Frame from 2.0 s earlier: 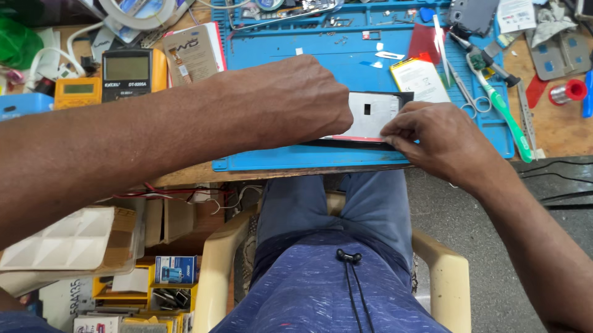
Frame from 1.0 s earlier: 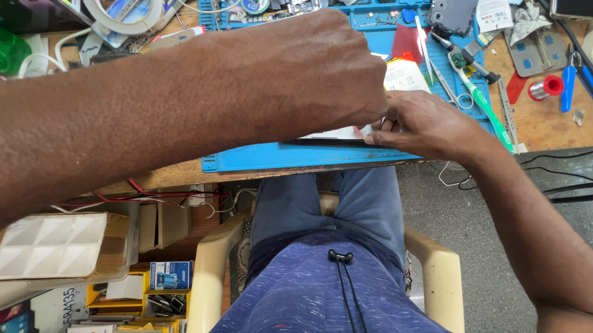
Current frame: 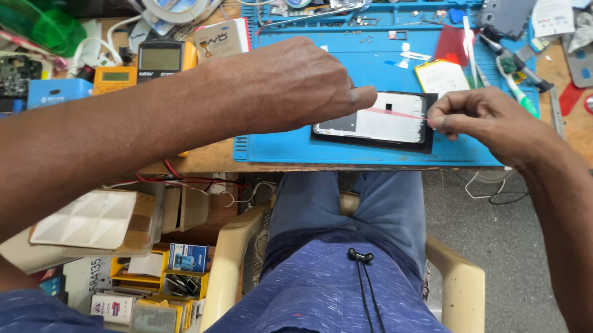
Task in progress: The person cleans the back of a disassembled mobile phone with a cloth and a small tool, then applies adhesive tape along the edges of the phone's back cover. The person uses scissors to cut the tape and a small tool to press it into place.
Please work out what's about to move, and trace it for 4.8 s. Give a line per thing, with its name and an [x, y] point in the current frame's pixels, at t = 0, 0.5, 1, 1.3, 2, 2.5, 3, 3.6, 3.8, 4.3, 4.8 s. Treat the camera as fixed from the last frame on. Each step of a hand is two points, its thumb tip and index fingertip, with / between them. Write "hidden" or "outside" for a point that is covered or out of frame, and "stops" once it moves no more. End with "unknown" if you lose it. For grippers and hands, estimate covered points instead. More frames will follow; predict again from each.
red adhesive tape roll: [382, 111] [363, 125] [364, 133] [363, 136] [363, 136] [366, 139] [362, 139] [364, 138] [363, 139] [361, 140] [273, 84]
left hand: [335, 103]/[341, 91] [313, 117]/[325, 115] [322, 120]/[329, 124] [319, 122]/[322, 124] [325, 126]/[319, 126] [326, 127]/[320, 125] [327, 126]/[322, 125] [328, 128]/[318, 127] stops
right hand: [434, 125]/[430, 127] [418, 131]/[433, 132] [411, 136]/[418, 140] [410, 140]/[416, 139] [411, 136]/[419, 142] [414, 140]/[431, 144] [412, 140]/[431, 145] [411, 136]/[431, 143] [413, 137]/[427, 144] [416, 137]/[433, 148] [408, 145]/[427, 143]

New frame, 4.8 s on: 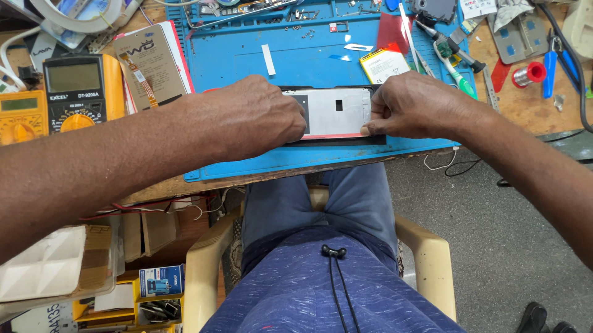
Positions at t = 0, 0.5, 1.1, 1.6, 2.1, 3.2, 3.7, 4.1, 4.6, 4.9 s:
red adhesive tape roll: [212, 91] [212, 89] hidden hidden hidden hidden hidden hidden hidden [253, 118]
small steel scissors: [426, 68] [426, 68] [426, 68] [426, 68] [426, 68] [426, 68] [443, 64] [455, 62] [367, 169] [307, 170]
left hand: [278, 130]/[270, 134] [279, 131]/[273, 135] [289, 131]/[280, 125] [276, 123]/[267, 123] [260, 131]/[262, 135] [264, 130]/[272, 134] [280, 126]/[284, 128] [285, 107]/[271, 110] [297, 107]/[277, 108] [280, 109]/[276, 113]
right hand: [366, 134]/[384, 128] [394, 131]/[371, 122] [329, 145]/[298, 130] [330, 153]/[295, 133] [454, 63]/[456, 36] [501, 87]/[506, 76] [458, 93]/[458, 72] [460, 78]/[462, 44] [376, 193]/[370, 143] [308, 199]/[311, 146]

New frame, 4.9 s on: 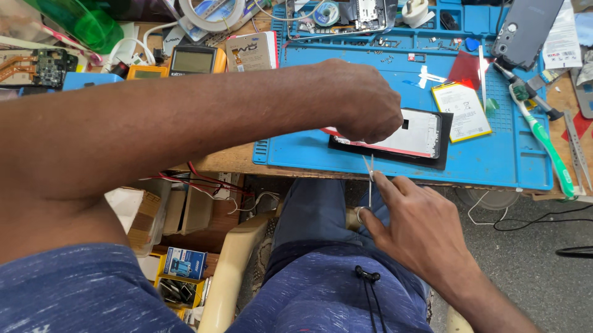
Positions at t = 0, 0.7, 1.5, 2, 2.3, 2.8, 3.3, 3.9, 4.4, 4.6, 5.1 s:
red adhesive tape roll: [330, 131] [340, 129] [335, 130] [336, 127] [331, 121] [294, 92] [294, 89] [349, 94] [360, 89] [374, 87] [373, 83]
small steel scissors: [370, 185] [354, 169] [346, 164] [352, 159] [345, 170] [349, 171] [481, 138] [483, 153] stops
left hand: [356, 129]/[350, 132] [349, 139]/[369, 128] [355, 128]/[373, 114] [349, 118]/[363, 109] [344, 116]/[356, 110] [343, 99]/[359, 84] [302, 83]/[305, 56] [355, 104]/[344, 92] [373, 101]/[361, 87] [384, 98]/[371, 83] [377, 95]/[368, 77]
right hand: [361, 213]/[374, 167] [347, 195]/[366, 160] [340, 189]/[359, 159] [351, 188]/[367, 169] [348, 199]/[352, 154] [357, 194]/[356, 166] [468, 155]/[489, 123] [391, 121]/[399, 85] [397, 107]/[400, 86] [408, 103]/[414, 82] [403, 79]/[406, 66]

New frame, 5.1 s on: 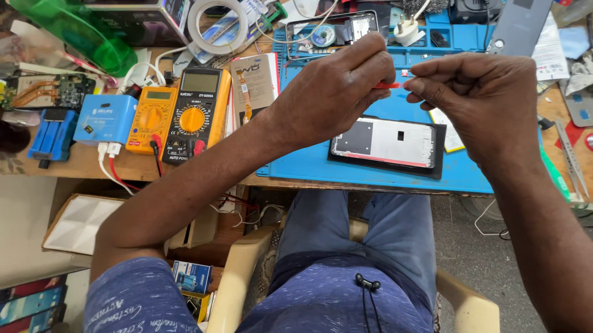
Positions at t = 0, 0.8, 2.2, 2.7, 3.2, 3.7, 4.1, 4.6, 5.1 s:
red adhesive tape roll: [385, 86] [383, 97] [322, 109] hidden hidden hidden hidden hidden hidden
left hand: [390, 97]/[381, 81] [365, 99]/[368, 91] [349, 95]/[352, 106] [345, 99]/[352, 108] [349, 100]/[349, 110] [345, 101]/[347, 106] [347, 100]/[346, 106] [348, 105]/[344, 108] [348, 107]/[344, 110]
right hand: [415, 82]/[417, 70] [403, 99]/[405, 94] [438, 119]/[440, 99] [437, 124]/[442, 104] [436, 124]/[437, 106] stops

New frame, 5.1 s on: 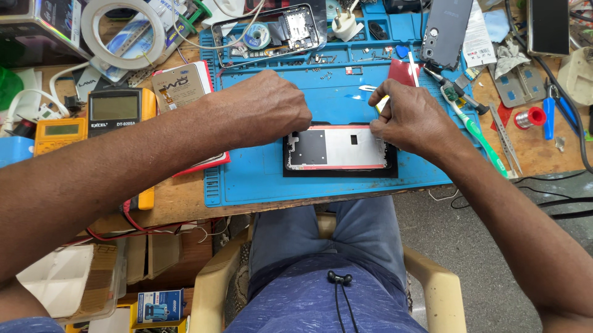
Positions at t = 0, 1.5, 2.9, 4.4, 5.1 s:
left hand: [286, 121]/[282, 124] [288, 129]/[281, 133] [287, 119]/[280, 124] [297, 112]/[282, 109] [280, 113]/[275, 111]
right hand: [378, 125]/[377, 106] [435, 133]/[434, 121] [489, 159]/[488, 149] [510, 147]/[513, 129] [479, 173]/[487, 153]

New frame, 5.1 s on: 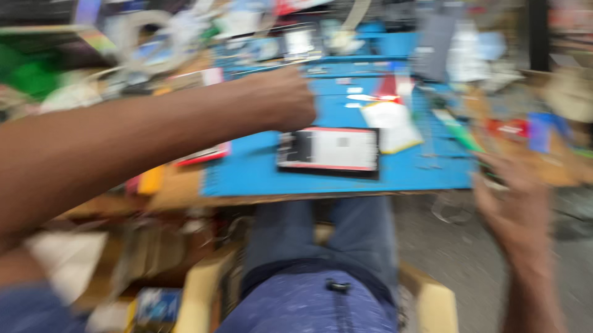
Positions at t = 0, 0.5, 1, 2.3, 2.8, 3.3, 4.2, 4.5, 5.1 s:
red adhesive tape roll: hidden hidden hidden [280, 137] [278, 135] [268, 136] [271, 134] [274, 133] hidden
small steel scissors: [426, 153] [426, 153] [426, 153] [439, 148] [450, 138] [443, 163] [349, 161] [318, 153] [306, 143]
left hand: [283, 117]/[278, 116] [287, 121]/[284, 123] [287, 116]/[280, 120] [306, 117]/[319, 108] [305, 117]/[317, 109] [298, 112]/[312, 106] [294, 110]/[295, 118] [297, 112]/[298, 116] [302, 108]/[305, 113]
right hand: [472, 168]/[477, 148] [476, 161]/[474, 144] [427, 166]/[427, 151] [434, 169]/[442, 133] [450, 154]/[458, 138] [456, 187]/[457, 169] [352, 189]/[357, 175] [319, 184]/[346, 170] [309, 170]/[339, 162]

